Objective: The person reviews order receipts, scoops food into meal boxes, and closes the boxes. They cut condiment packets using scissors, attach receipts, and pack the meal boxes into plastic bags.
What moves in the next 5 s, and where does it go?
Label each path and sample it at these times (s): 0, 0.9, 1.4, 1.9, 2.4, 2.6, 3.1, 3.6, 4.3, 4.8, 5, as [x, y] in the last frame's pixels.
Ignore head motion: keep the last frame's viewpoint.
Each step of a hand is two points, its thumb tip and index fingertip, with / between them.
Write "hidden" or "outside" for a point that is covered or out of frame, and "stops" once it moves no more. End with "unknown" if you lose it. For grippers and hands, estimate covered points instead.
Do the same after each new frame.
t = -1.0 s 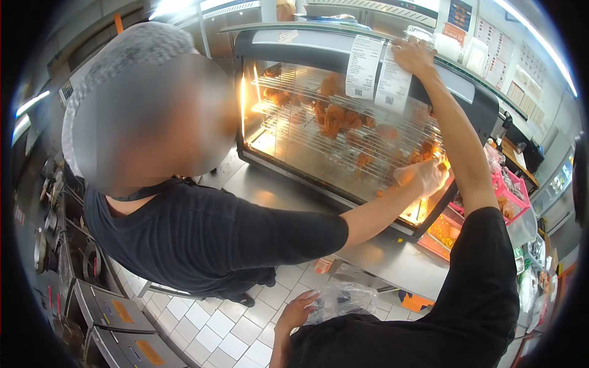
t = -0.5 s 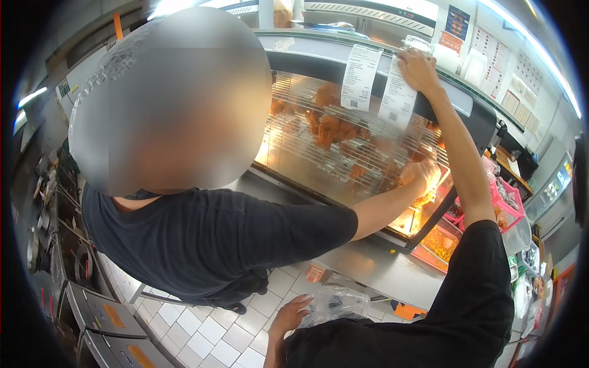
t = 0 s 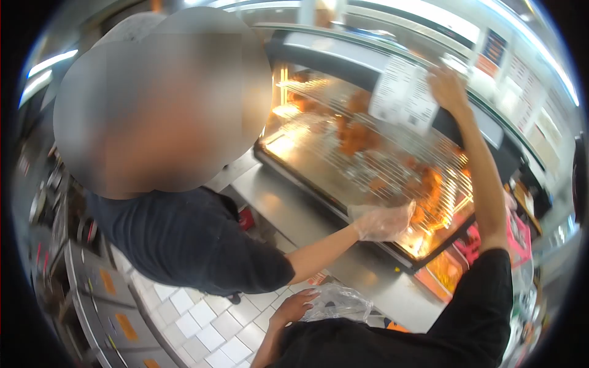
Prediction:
clear plastic bag: [337, 304] [331, 308] [329, 306] [329, 305] [338, 303] [339, 303] [342, 308] [362, 296] [425, 318] [448, 330] [446, 333]
orange meal box: [397, 327] [397, 327] [397, 327] [397, 327] [397, 327] [397, 327] [397, 327] [397, 327] [397, 327] [474, 332] [466, 333]
left hand: [311, 307]/[319, 295] [315, 312]/[320, 297] [311, 310]/[316, 296] [308, 310]/[314, 295] [308, 309]/[316, 296] [308, 306]/[316, 293] [307, 311]/[317, 296] [329, 304]/[339, 285] [415, 313]/[426, 297] [439, 323]/[443, 310] [439, 323]/[440, 314]
right hand: [433, 79]/[434, 75] [431, 75]/[432, 64] [429, 78]/[430, 71] [430, 79]/[428, 68] [422, 68]/[433, 69] [433, 72]/[443, 74] [431, 70]/[437, 72] [345, 312]/[343, 311] [423, 339]/[433, 324] [479, 335]/[483, 321] [473, 334]/[477, 320]

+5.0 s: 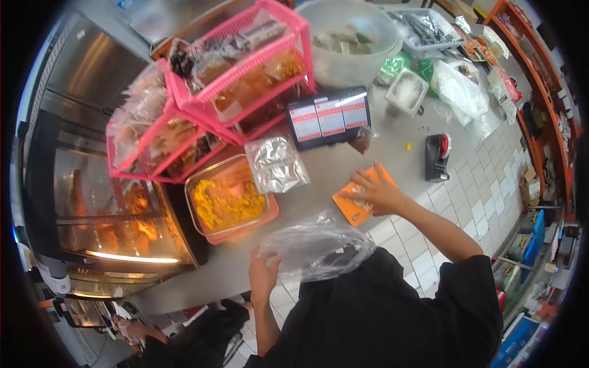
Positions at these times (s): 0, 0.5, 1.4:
clear plastic bag: [316, 249] [322, 234] [343, 229]
orange meal box: [364, 195] [373, 191] [341, 219]
left hand: [281, 265]/[274, 253] [298, 255]/[279, 225] [307, 258]/[293, 221]
right hand: [368, 202]/[343, 192] [383, 221]/[381, 162] [375, 237]/[368, 214]

